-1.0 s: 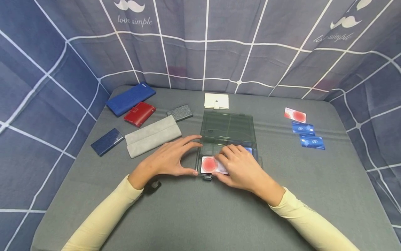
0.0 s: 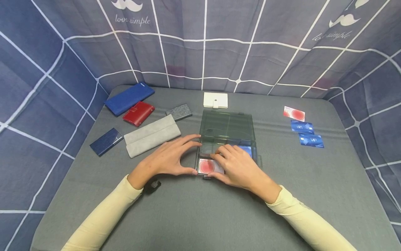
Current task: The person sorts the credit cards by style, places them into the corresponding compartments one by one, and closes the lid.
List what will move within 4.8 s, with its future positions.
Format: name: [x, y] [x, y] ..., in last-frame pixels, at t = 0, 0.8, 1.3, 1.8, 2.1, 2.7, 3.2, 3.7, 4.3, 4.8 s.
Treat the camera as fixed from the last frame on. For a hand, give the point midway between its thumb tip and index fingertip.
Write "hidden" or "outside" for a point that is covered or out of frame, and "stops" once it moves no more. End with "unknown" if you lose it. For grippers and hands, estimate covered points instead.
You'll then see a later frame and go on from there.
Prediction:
red and white card: [294, 114] [294, 114] [294, 114] [293, 114] [294, 114] [293, 113] [294, 114] [294, 115] [288, 117] [279, 118]
right hand: [209, 167] [248, 137] [270, 126] [287, 116] [293, 114] [297, 114] [300, 116] [299, 117] [293, 118] [284, 119]

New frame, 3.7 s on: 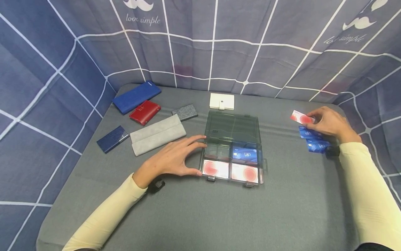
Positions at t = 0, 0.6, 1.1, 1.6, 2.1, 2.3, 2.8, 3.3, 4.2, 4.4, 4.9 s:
red and white card: [303, 119] [296, 121] [287, 121] [273, 126] [256, 133] [251, 138] [237, 153] [224, 165] [216, 167] stops
right hand: [308, 121] [301, 122] [292, 123] [278, 127] [261, 135] [254, 140] [240, 155] [227, 166] [216, 170] stops

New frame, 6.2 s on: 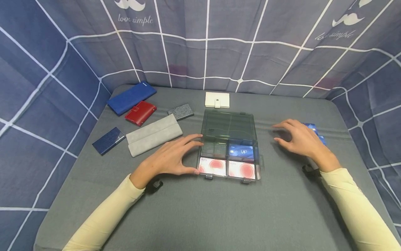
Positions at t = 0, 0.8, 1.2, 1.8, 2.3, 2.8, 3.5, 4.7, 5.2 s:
blue VIP card: [310, 127] [304, 128] [305, 126] [306, 126] [307, 126] [308, 126] [295, 124] [245, 137] [230, 144]
right hand: [275, 134] [299, 128] [304, 126] [312, 127] [314, 129] [314, 128] [301, 127] [249, 138] [234, 145]

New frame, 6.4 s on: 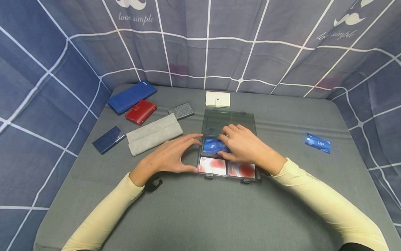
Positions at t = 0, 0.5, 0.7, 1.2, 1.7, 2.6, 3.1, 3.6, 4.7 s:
right hand: [218, 146] [215, 147] [215, 147] [223, 144] [248, 137] [294, 137] [310, 141] [320, 146] [319, 145]

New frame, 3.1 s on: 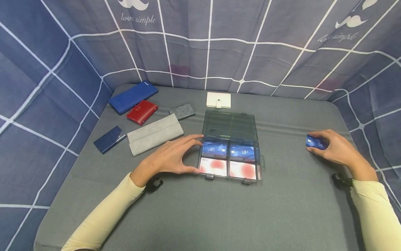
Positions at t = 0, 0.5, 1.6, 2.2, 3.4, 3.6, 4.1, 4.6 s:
blue VIP card: [318, 144] [320, 144] [314, 143] [292, 138] [240, 140] [232, 143] [223, 145] [216, 146]
right hand: [310, 143] [321, 147] [320, 146] [297, 141] [244, 141] [236, 144] [225, 146] [219, 147]

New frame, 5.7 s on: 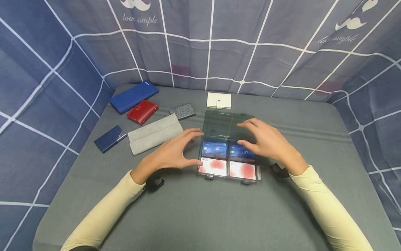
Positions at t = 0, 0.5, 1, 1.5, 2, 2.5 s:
translucent card box lid: [229, 125] [230, 125] [231, 123] [236, 122] [234, 145] [231, 157]
left hand: [201, 150] [205, 122] [206, 117] [204, 114] [202, 145] [199, 164]
right hand: [237, 135] [256, 122] [262, 122] [268, 122] [266, 157] [260, 175]

